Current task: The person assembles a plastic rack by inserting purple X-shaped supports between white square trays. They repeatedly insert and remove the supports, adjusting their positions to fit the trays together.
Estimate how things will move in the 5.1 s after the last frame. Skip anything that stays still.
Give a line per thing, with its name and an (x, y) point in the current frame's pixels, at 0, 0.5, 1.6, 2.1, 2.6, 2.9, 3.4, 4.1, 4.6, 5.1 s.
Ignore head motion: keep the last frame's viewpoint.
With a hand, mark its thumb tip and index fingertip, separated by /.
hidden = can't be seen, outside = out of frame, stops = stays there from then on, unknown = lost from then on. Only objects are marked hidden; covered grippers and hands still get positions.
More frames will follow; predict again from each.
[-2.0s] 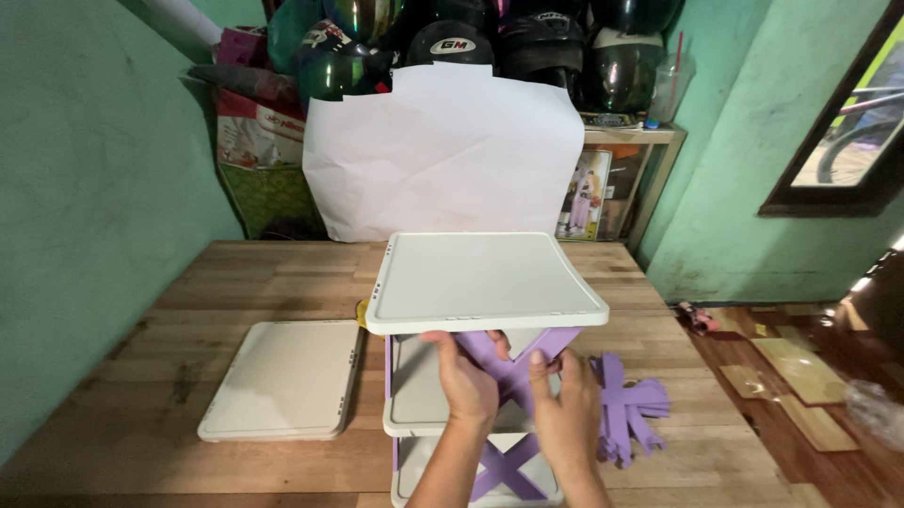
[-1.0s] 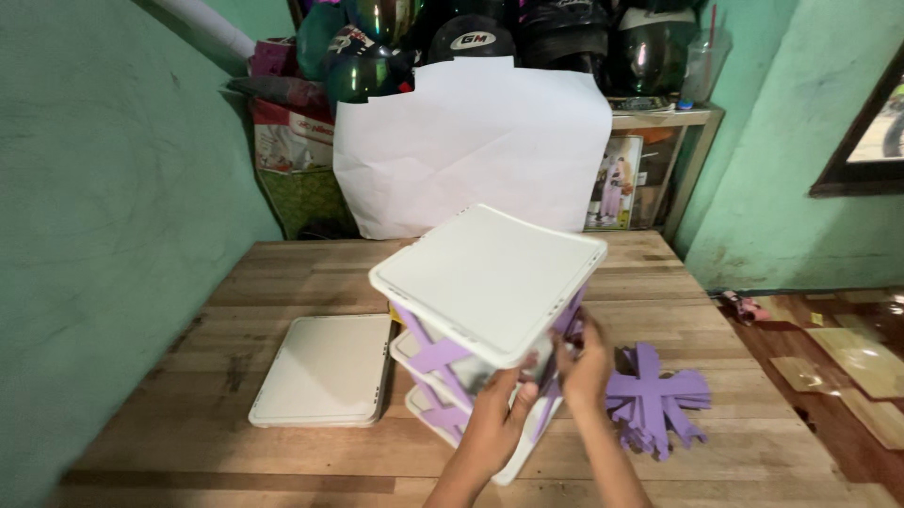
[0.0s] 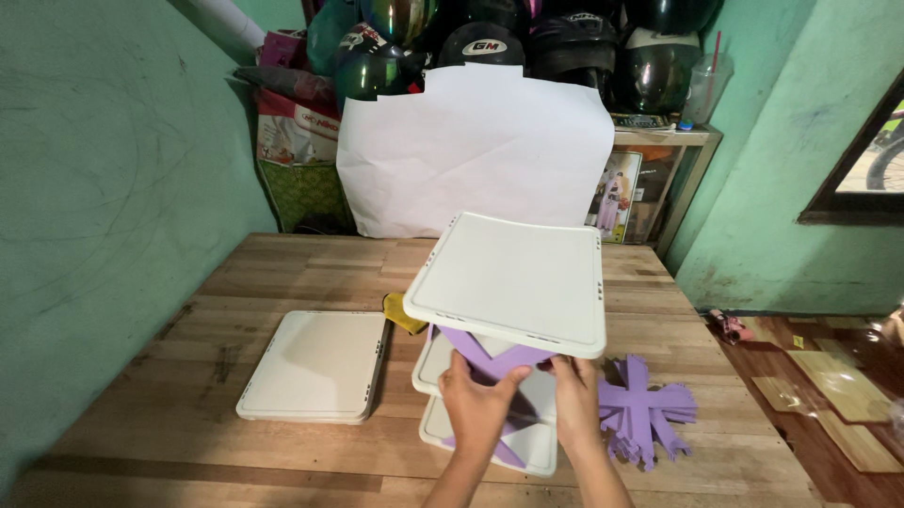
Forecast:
white square tray: (516, 279) (530, 282) (528, 283) (528, 286) (530, 287) (530, 287) (534, 284) (534, 284) (528, 279) (519, 273)
white and purple plastic rack: (497, 381) (514, 387) (519, 390) (517, 391) (520, 392) (520, 393) (520, 396) (521, 391) (514, 387) (510, 384)
left hand: (532, 369)/(473, 345) (561, 385)/(517, 367) (448, 352)/(501, 341) (454, 353)/(504, 348) (455, 351)/(499, 342) (449, 354)/(498, 339) (438, 342)/(508, 361) (425, 340)/(476, 324) (408, 345)/(458, 347) (401, 348)/(443, 353)
right hand: (555, 349)/(548, 339) (586, 348)/(560, 337) (637, 356)/(559, 350) (644, 357)/(562, 359) (648, 364)/(563, 359) (647, 362)/(561, 355) (649, 360)/(567, 378) (566, 354)/(553, 348) (477, 377)/(562, 361) (513, 366)/(573, 332)

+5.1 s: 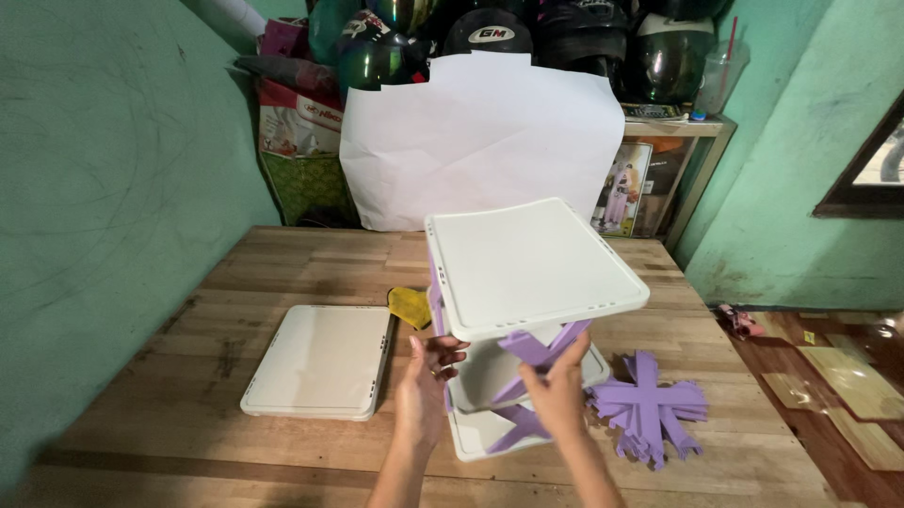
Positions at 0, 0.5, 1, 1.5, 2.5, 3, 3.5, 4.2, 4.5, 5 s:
white square tray: (530, 265) (522, 267) (513, 264) (510, 264) (511, 268) (513, 271) (518, 271) (527, 269) (528, 276) (529, 264)
white and purple plastic rack: (520, 378) (505, 369) (500, 369) (500, 368) (496, 381) (497, 386) (498, 386) (500, 353) (503, 356) (502, 361)
left hand: (410, 342)/(452, 347) (445, 339)/(419, 316) (488, 358)/(449, 333) (517, 377)/(486, 361) (400, 334)/(461, 320) (409, 345)/(474, 350) (404, 344)/(468, 338) (403, 320)/(464, 327) (431, 320)/(465, 324) (424, 300)/(436, 297)
right hand: (524, 360)/(585, 326) (577, 347)/(601, 313) (579, 353)/(586, 324) (573, 344)/(587, 325) (603, 328)/(527, 314) (614, 335)/(527, 324) (619, 334)/(529, 330) (591, 324)/(516, 318) (547, 319)/(514, 311) (534, 346)/(525, 333)

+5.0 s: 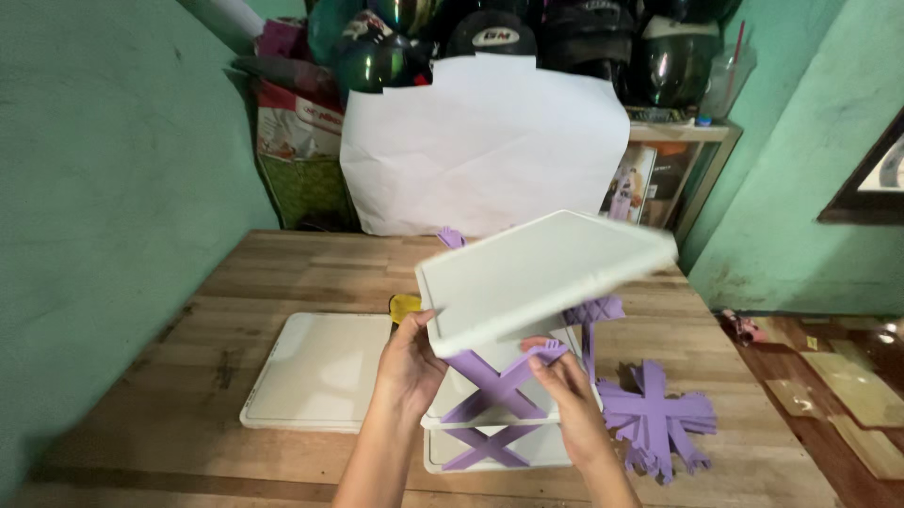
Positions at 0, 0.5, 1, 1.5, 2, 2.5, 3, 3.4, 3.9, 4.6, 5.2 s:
white square tray: (534, 277) (471, 298) (349, 321) (255, 308) (303, 357) (317, 363) stops
white and purple plastic rack: (506, 374) (482, 376) (482, 376) (482, 376) (482, 376) (482, 376) (482, 376) (485, 360) (498, 357) (503, 358) (505, 361)
left hand: (426, 313)/(438, 309) (338, 327)/(361, 281) (176, 333)/(231, 331) (197, 374)/(189, 358) (281, 392)/(264, 388) (295, 402)/(292, 425) (299, 397)/(295, 419) (390, 376)/(389, 374) (459, 406)/(450, 395) (478, 401)/(471, 406) (478, 399)/(480, 407)
right hand: (539, 361)/(530, 346) (655, 338)/(594, 328) (458, 356)/(450, 318) (324, 345)/(360, 321) (356, 412)/(355, 402) (368, 414)/(380, 405) (364, 428)/(367, 417) (466, 431)/(468, 421) (514, 410)/(524, 391) (507, 402)/(507, 402) (508, 401)/(505, 399)

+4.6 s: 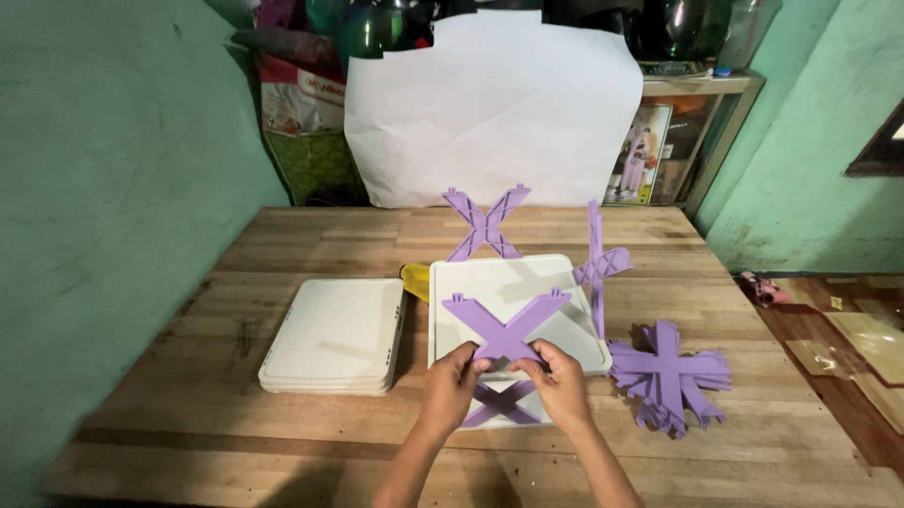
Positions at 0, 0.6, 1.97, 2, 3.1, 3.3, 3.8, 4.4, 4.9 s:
left hand: (488, 359)/(481, 364) (488, 357)/(491, 365) (459, 370)/(459, 355) (459, 371)/(459, 357) (462, 370)/(460, 348) (469, 368)/(468, 353) (485, 367)/(478, 362) (482, 365)/(475, 364) (492, 366)/(479, 355)
right hand: (517, 360)/(517, 360) (518, 360)/(515, 358) (485, 348)/(469, 351) (486, 348)/(470, 352) (475, 360)/(489, 367) (485, 360)/(493, 358) (493, 358)/(495, 350) (492, 358)/(495, 352) (535, 363)/(555, 348)

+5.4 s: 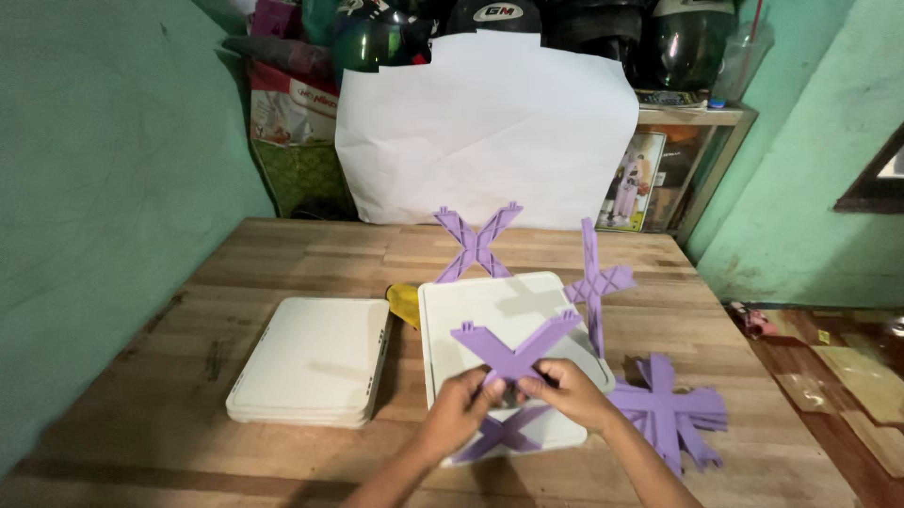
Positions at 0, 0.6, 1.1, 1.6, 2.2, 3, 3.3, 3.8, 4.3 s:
left hand: (503, 382)/(511, 385) (501, 376)/(492, 392) (475, 363)/(474, 379) (478, 362)/(475, 385) (459, 376)/(435, 370) (526, 398)/(526, 373) (512, 408)/(504, 391) (506, 416)/(502, 394) (508, 403)/(503, 400)
right hand: (522, 381)/(517, 383) (503, 378)/(492, 381) (490, 368)/(480, 383) (482, 374)/(474, 382) (506, 394)/(517, 379) (532, 405)/(542, 364) (510, 408)/(542, 357) (511, 408)/(540, 361) (512, 408)/(536, 365)

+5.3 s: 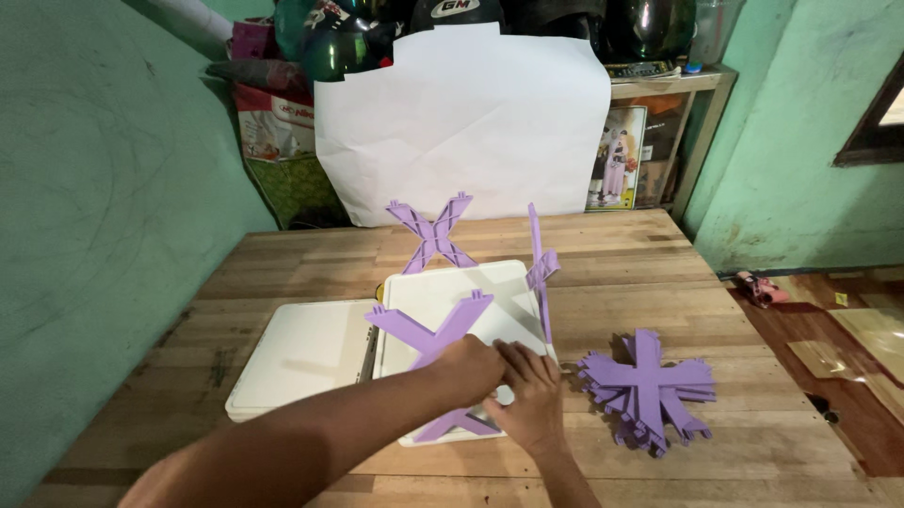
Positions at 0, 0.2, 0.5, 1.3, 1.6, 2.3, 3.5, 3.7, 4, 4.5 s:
white and purple plastic rack: (462, 327) (463, 322) (468, 321) (461, 320) (460, 320) (460, 323) (473, 317) (476, 318) (474, 308) (478, 314)
left hand: (479, 391)/(475, 379) (485, 388)/(487, 377) (491, 384)/(494, 375) (491, 385)/(485, 375) (485, 388)/(483, 380) (492, 393)/(484, 380) (453, 376)/(442, 356) (475, 357)/(470, 357) (469, 339)/(492, 359) (507, 334)/(520, 352)
right hand: (485, 388)/(495, 350) (482, 388)/(501, 344) (474, 381)/(499, 341) (477, 381)/(494, 358) (477, 378)/(493, 362) (481, 375)/(494, 366) (501, 358)/(524, 331) (504, 360)/(524, 331) (504, 350)/(523, 325) (525, 363)/(518, 360)

